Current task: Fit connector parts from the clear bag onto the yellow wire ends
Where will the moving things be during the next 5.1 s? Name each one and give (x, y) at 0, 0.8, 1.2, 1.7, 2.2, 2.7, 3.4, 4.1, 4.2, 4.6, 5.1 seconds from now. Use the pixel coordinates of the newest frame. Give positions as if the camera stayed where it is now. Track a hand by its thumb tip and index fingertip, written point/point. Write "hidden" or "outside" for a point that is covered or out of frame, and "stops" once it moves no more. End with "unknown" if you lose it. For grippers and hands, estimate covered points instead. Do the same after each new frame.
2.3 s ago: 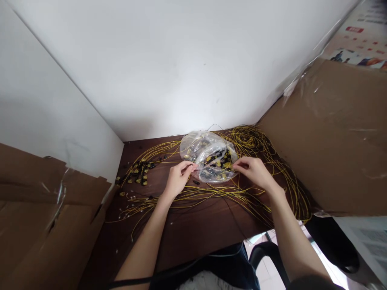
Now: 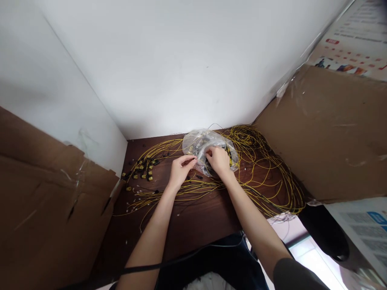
left hand: (197, 161)/(197, 158) (196, 161)/(191, 160) (195, 160)/(191, 159) (196, 159)/(191, 157) (195, 159)/(192, 158) (194, 161)/(192, 161) (194, 162)/(193, 164) (194, 163)/(193, 165) (194, 163)/(193, 166) (194, 161)/(192, 162) (192, 160)/(194, 156)
right hand: (209, 154)/(207, 154) (198, 154)/(199, 153) (197, 156)/(198, 154) (197, 155)/(197, 154) (196, 156)/(196, 156) (196, 158)/(195, 160) (196, 159)/(194, 161) (196, 160)/(194, 162) (196, 160)/(194, 162) (196, 160)/(194, 162) (219, 149)/(214, 147)

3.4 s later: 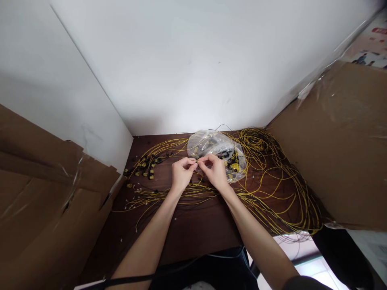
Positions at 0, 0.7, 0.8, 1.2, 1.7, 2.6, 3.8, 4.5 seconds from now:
left hand: (198, 164)/(196, 166) (198, 165)/(196, 167) (198, 165)/(196, 168) (197, 163)/(195, 164) (196, 161)/(198, 157) (197, 162)/(198, 160) stops
right hand: (200, 162)/(198, 163) (199, 162)/(197, 164) (199, 162)/(198, 165) (200, 162)/(197, 164) (226, 152)/(220, 150) (217, 157)/(214, 144) (234, 156)/(229, 149) (231, 154)/(226, 149)

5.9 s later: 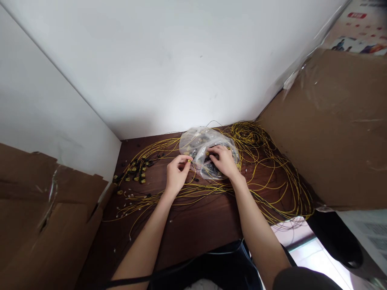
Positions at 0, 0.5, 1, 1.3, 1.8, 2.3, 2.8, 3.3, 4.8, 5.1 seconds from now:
right hand: (212, 156)/(206, 152) (216, 152)/(212, 147) (216, 152)/(212, 151) (217, 153)/(212, 152) (219, 153)/(213, 153) (214, 151)/(211, 151) (214, 152)/(211, 151) (219, 150)/(214, 150) (218, 151)/(214, 145) (217, 152)/(214, 144)

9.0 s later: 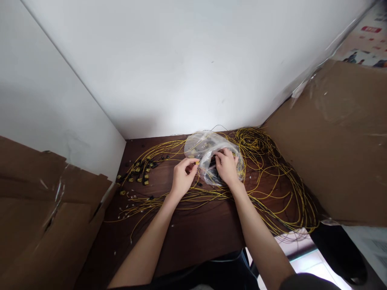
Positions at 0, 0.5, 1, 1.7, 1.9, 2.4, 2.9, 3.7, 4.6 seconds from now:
small black connector part: hidden hidden (220, 151) (199, 160) (199, 160) (199, 161) (199, 161) hidden hidden
left hand: (198, 165)/(200, 163) (198, 166)/(200, 162) (198, 165)/(197, 159) (197, 165)/(195, 158) (198, 166)/(193, 156) (199, 166)/(195, 158) stops
right hand: (218, 156)/(212, 155) (220, 155)/(214, 153) (221, 151)/(220, 152) (201, 162)/(194, 161) (202, 162)/(195, 161) (201, 163)/(197, 163) (201, 164)/(197, 164) (196, 172)/(193, 163) (197, 169)/(193, 162)

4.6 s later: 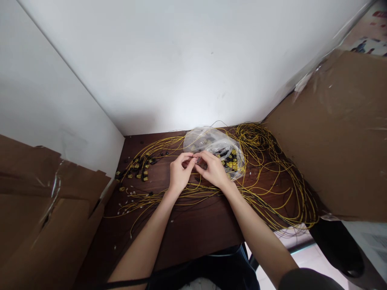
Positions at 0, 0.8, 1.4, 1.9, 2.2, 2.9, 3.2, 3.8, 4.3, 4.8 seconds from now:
right hand: (197, 165)/(192, 158) (200, 161)/(194, 153) stops

